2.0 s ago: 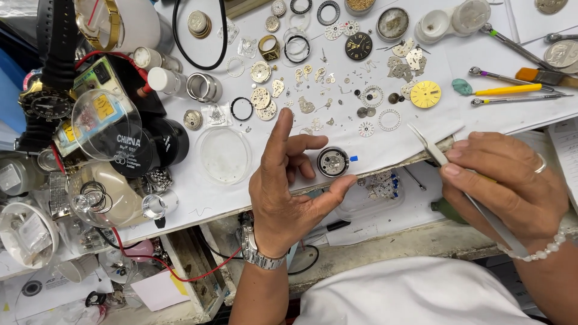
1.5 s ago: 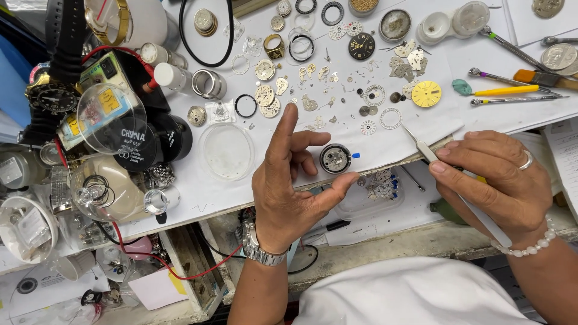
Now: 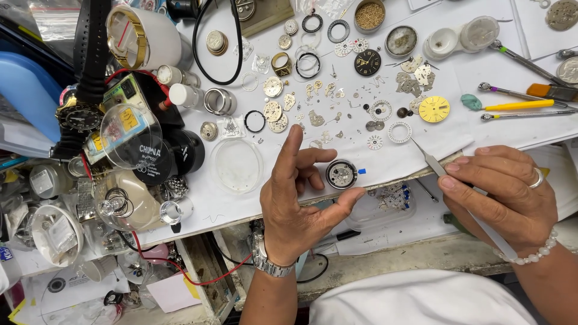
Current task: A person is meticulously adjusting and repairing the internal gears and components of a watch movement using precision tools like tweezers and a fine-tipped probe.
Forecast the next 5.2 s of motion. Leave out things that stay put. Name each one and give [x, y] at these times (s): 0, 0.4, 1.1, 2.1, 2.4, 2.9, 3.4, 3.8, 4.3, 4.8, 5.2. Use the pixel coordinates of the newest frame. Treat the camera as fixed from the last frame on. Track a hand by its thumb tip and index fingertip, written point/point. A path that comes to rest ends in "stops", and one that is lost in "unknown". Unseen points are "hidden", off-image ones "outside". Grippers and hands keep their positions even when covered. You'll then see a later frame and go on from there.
metal tweezers: [463, 197] [467, 200] [419, 232] [453, 202] [420, 199] [411, 200] [405, 201] stops
white date ring: [399, 133] [400, 135] [331, 179] [329, 179] stops
left hand: [361, 188]/[295, 133] [359, 190]/[291, 136] [350, 196]/[283, 140] [342, 186]/[289, 141] [343, 186]/[285, 138] stops
right hand: [449, 172]/[444, 183] [450, 183]/[447, 186] [402, 216]/[399, 219] [442, 211]/[443, 183] [411, 201]/[400, 186] [394, 198]/[383, 186] [387, 200]/[379, 185] [390, 199]/[382, 186] [386, 199]/[377, 184] stops

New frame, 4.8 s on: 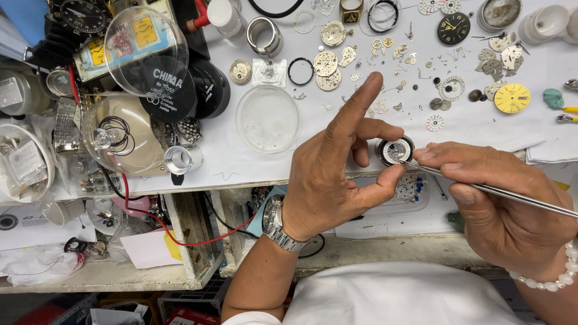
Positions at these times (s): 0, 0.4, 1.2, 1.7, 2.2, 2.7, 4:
right hand: [460, 184]/[451, 165] [458, 183]/[451, 165] [460, 183]/[452, 165] [458, 183]/[451, 165] [462, 183]/[450, 164] [462, 184]/[456, 166] [475, 177]/[461, 160]

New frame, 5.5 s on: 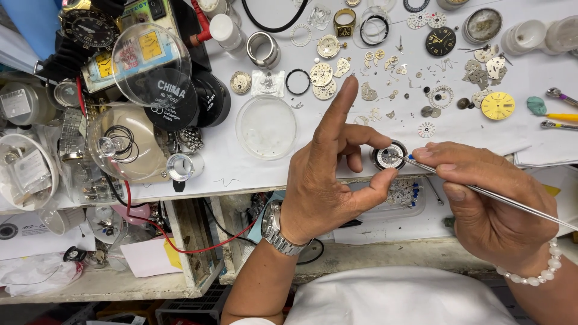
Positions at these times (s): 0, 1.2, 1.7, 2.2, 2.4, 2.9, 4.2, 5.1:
metal tweezers: [483, 191] [488, 197] [482, 192] [493, 192] [532, 180] [560, 210] [452, 179] [438, 173]
gold watch dial: [498, 106] [498, 106] [498, 106] [498, 106] [498, 106] [498, 106] [400, 159] [390, 157]
left hand: [392, 170]/[348, 90] [388, 158]/[365, 103] [389, 164]/[354, 97] [403, 177]/[345, 92] [407, 177]/[352, 95] [415, 182]/[358, 93] [392, 188]/[342, 93] [384, 182]/[345, 93]
right hand: [453, 183]/[449, 168] [452, 185]/[447, 173] [453, 184]/[446, 170] [463, 183]/[458, 165] [517, 178]/[526, 159] [545, 186]/[559, 177] [398, 176]/[428, 143] [390, 168]/[406, 141]

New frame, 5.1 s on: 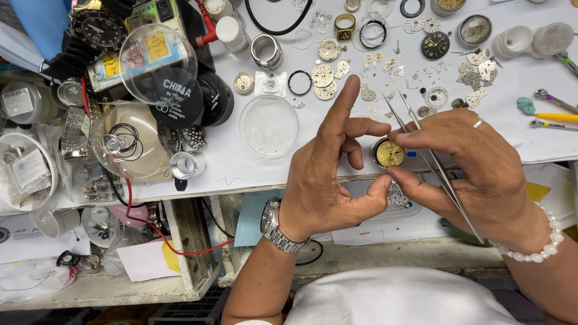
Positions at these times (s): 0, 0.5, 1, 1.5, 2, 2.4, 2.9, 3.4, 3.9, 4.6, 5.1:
metal tweezers: [436, 167] [436, 166] [437, 166] [482, 164] [452, 161] stops
left hand: [385, 178]/[349, 89] [385, 177]/[348, 88] [383, 178]/[348, 90] [396, 173]/[349, 89] [397, 163]/[354, 92] [397, 161]/[356, 93] [395, 158]/[359, 95] [396, 157]/[356, 100] [395, 156]/[362, 100] stops
right hand: [390, 165]/[405, 137] [391, 164]/[401, 135] [390, 166]/[401, 136] [445, 152]/[453, 133] [412, 158]/[421, 142] stops

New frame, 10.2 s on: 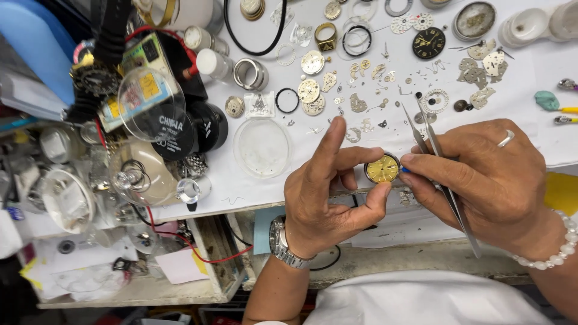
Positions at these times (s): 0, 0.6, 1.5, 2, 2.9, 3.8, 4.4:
metal tweezers: [443, 177] [455, 183] [464, 185] [468, 183] [466, 181] [448, 178] [446, 180]
watch movement in black holder with blue stem: [382, 169] [399, 171] [405, 169] [407, 168] [406, 167] [387, 169] [385, 170]
gold watch dial: [382, 170] [389, 172] [401, 169] [404, 168] [403, 167] [386, 169] [384, 170]
left hand: [384, 176]/[339, 128] [385, 183]/[311, 114] [384, 182]/[314, 120] [387, 182]/[320, 120] [391, 181]/[330, 118] [389, 180]/[335, 121] [392, 180]/[337, 122]
right hand: [405, 171]/[411, 157] [418, 165]/[425, 162] [443, 159]/[451, 164] [446, 159]/[453, 162] [435, 159]/[441, 160] [407, 171]/[411, 156] [408, 174]/[406, 159]

